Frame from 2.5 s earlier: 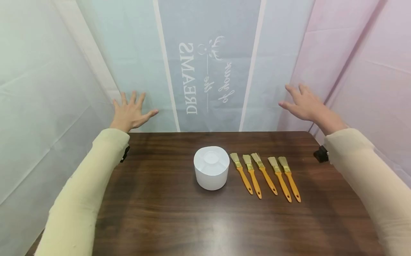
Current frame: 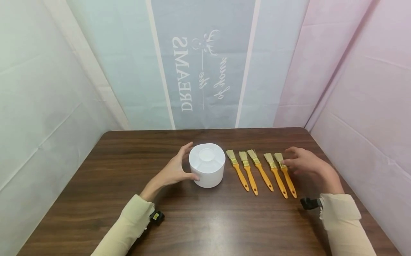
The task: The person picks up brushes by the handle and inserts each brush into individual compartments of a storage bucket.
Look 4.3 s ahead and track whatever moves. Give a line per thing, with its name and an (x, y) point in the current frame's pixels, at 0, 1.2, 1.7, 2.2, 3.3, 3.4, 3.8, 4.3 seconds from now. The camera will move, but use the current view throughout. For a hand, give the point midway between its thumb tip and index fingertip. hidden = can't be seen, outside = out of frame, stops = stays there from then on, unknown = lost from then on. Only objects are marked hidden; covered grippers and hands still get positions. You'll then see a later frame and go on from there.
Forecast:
yellow-handled paintbrush: (286, 174) (286, 174) (286, 173) (287, 171) (284, 167) (284, 167) (282, 165) (280, 163)
right hand: (288, 158) (287, 164) (287, 167) (289, 164) (287, 158) (287, 157) (286, 155) (284, 152)

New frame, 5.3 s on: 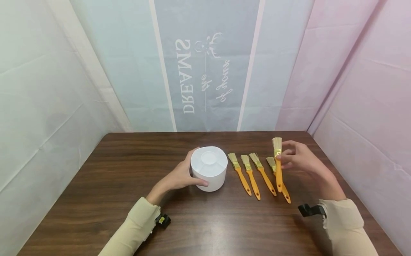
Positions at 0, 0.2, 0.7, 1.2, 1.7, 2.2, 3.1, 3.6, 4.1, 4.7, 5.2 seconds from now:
yellow-handled paintbrush: (279, 164) (276, 163) (271, 161) (266, 159) (262, 157) (259, 156) (249, 152) (245, 149) (238, 146) (235, 145) (233, 144)
right hand: (283, 151) (281, 149) (276, 147) (270, 145) (266, 143) (264, 141) (254, 136) (251, 135) (246, 133) (244, 133) (242, 133)

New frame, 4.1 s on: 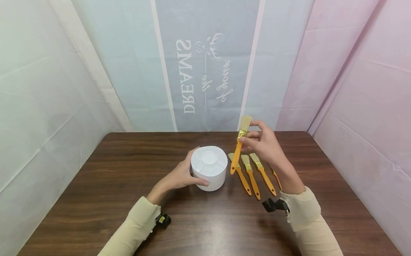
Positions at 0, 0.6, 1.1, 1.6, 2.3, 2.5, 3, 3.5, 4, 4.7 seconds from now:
yellow-handled paintbrush: (239, 145) (236, 144) (234, 143) (232, 143) (230, 144) (230, 144) (229, 144) (229, 145) stops
right hand: (247, 132) (244, 132) (243, 133) (240, 134) (238, 134) (237, 133) stops

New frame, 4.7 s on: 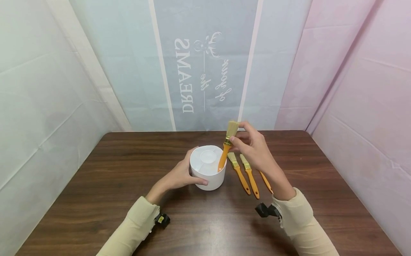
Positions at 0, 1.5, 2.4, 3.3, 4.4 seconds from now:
yellow-handled paintbrush: (227, 146) (226, 150) (225, 153) stops
right hand: (233, 133) (233, 137) (230, 139) stops

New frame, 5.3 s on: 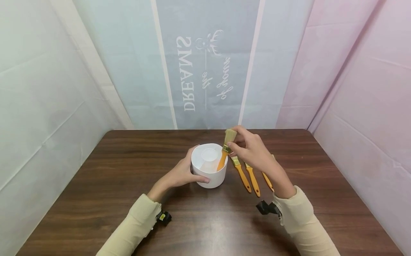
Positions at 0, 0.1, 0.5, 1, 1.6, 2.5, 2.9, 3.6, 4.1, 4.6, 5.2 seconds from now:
yellow-handled paintbrush: (225, 153) (225, 154) (225, 156) (224, 157) (224, 159) (224, 161) (223, 162) (222, 163) stops
right hand: (229, 140) (229, 140) (229, 143) (228, 147) (228, 148) (227, 151) (227, 152) (226, 152) (226, 153) (225, 154) (224, 156)

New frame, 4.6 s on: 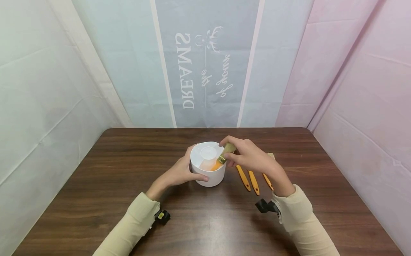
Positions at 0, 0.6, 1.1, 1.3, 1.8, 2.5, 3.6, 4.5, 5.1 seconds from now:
yellow-handled paintbrush: (271, 156) (271, 156) (271, 156) (271, 156) (271, 156) (271, 156) (271, 156) (278, 174) (279, 173)
right hand: (224, 153) (223, 154) (226, 150) (229, 148) (243, 147) (267, 141) (282, 162) (281, 167) (281, 169)

